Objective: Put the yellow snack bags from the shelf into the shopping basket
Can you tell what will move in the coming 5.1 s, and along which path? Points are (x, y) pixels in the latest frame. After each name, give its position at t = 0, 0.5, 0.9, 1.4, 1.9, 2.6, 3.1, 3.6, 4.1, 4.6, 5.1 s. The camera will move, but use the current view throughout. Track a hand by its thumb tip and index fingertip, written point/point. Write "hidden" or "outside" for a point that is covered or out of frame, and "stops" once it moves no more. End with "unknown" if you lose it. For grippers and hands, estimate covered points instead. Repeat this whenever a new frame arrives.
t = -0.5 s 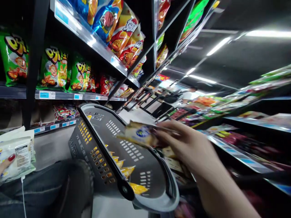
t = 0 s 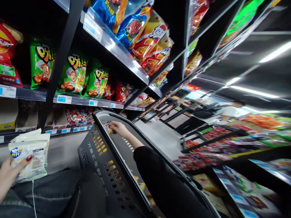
yellow snack bag: (109, 128) (102, 126) stops
yellow snack bag: hidden (31, 160) (32, 157) (19, 153) (24, 155) (57, 151) (81, 148) (78, 144) (59, 158) (37, 149) (32, 152)
yellow snack bag: hidden hidden hidden hidden hidden hidden hidden hidden hidden (10, 141) (5, 137)
right hand: (107, 126)/(107, 126) (106, 127)/(104, 124) (93, 87)/(96, 92) (25, 154)/(30, 141) (31, 153)/(33, 147) unknown

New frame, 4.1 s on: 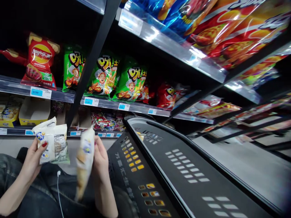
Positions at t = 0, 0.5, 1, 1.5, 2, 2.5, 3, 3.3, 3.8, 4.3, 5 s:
yellow snack bag: (85, 161) (64, 147) (59, 148) (55, 148) (56, 149) (71, 142) (52, 143) (56, 150) (59, 151) (62, 153) (99, 147)
yellow snack bag: hidden (44, 134) (42, 131) (39, 127) (37, 125) (35, 129) hidden hidden hidden hidden hidden
left hand: (48, 141)/(45, 131) (50, 142)/(49, 134) (54, 146)/(50, 135) (52, 149)/(46, 137) (51, 152)/(43, 137) (43, 139)/(43, 133) (46, 142)/(43, 131) (52, 143)/(49, 134) (61, 159)/(56, 138) (57, 152)/(57, 140) (49, 142)/(51, 137)
right hand: (95, 141)/(91, 145) (75, 143)/(76, 146) (68, 144)/(67, 146) (62, 153)/(62, 144) (61, 157)/(62, 145) (74, 149)/(74, 142) (44, 166)/(42, 154) (64, 145)/(68, 145) (66, 146)/(68, 147) (67, 146)/(66, 143) (93, 137)/(88, 139)

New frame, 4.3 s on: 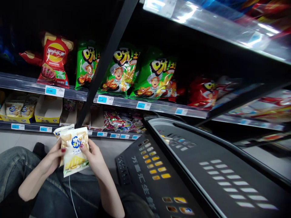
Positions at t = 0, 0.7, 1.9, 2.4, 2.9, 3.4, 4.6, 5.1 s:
yellow snack bag: (75, 151) (118, 149) (211, 156) (177, 146) (170, 143) stops
yellow snack bag: hidden (68, 147) (68, 151) (68, 151) (68, 150) (70, 149) (83, 160) (84, 161)
left hand: (69, 150)/(70, 138) (62, 140)/(64, 135) (63, 144)/(66, 137) (64, 144)/(66, 137) (65, 143)/(67, 137) (63, 142)/(64, 134) (81, 168)/(80, 158) (82, 169)/(82, 158)
right hand: (80, 144)/(78, 142) (108, 138)/(102, 139) (193, 154)/(195, 154) (171, 151)/(172, 148) (177, 150)/(183, 151) (168, 20)/(155, 41) (87, 142)/(86, 145) (88, 141)/(88, 143)

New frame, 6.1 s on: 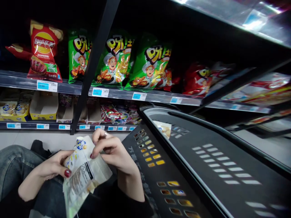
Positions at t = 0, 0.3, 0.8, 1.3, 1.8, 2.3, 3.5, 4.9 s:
yellow snack bag: (85, 176) (82, 159) (86, 158) (84, 157) (84, 157) (86, 156) (92, 155) (92, 153)
left hand: (71, 173)/(81, 157) (67, 160)/(80, 154) (82, 175)/(85, 161) (81, 173)/(84, 161) (80, 173)/(84, 161) (68, 159)/(80, 156) (89, 172)/(84, 179) (84, 168)/(85, 167)
right hand: (91, 155)/(92, 158) (88, 139)/(88, 142) (88, 135)/(88, 139) (86, 135)/(88, 139) (86, 135)/(87, 138) (94, 141)/(93, 144) (97, 135)/(100, 137) (97, 140)/(98, 139)

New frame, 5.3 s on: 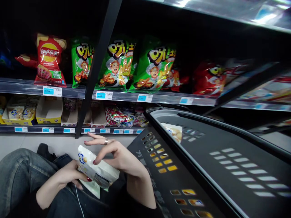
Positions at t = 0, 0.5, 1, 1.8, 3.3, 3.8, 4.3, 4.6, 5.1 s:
yellow snack bag: (97, 169) (104, 165) (95, 158) (92, 153) (170, 131) (173, 133) stops
yellow snack bag: (91, 185) (88, 153) (92, 184) (85, 166) (90, 160) (68, 143) (77, 144) (86, 154) (86, 150)
left hand: (90, 181)/(93, 171) (92, 186)/(95, 168) (90, 171)/(95, 169) (87, 164)/(89, 163) (87, 165)/(82, 144) (65, 149)/(65, 136) (75, 153)/(70, 137) (86, 172)/(86, 161) (85, 162)/(86, 156)
right hand: (95, 161)/(94, 164) (117, 146)/(112, 149) (98, 135)/(99, 135) (96, 138)/(96, 136) (162, 127)/(170, 138) (57, 130)/(66, 131) (83, 141)/(82, 133) (90, 136)/(91, 140) (95, 133)/(98, 138)

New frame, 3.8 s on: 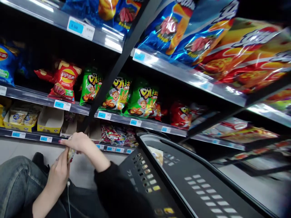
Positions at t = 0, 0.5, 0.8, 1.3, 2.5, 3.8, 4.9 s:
yellow snack bag: (71, 154) (80, 157) (87, 167) (87, 163) (90, 166) (92, 166) (97, 184)
left hand: (66, 160)/(68, 146) (77, 165)/(73, 148) (86, 185)/(86, 174) (86, 175)/(86, 169) (84, 180)/(85, 181) (86, 175)/(85, 172) (89, 203)/(89, 215)
right hand: (64, 140)/(71, 142) (87, 154)/(86, 146) (93, 151)/(93, 154) (98, 148)/(99, 153) (101, 155)/(103, 162) (111, 151)/(102, 147) (97, 157)/(97, 157)

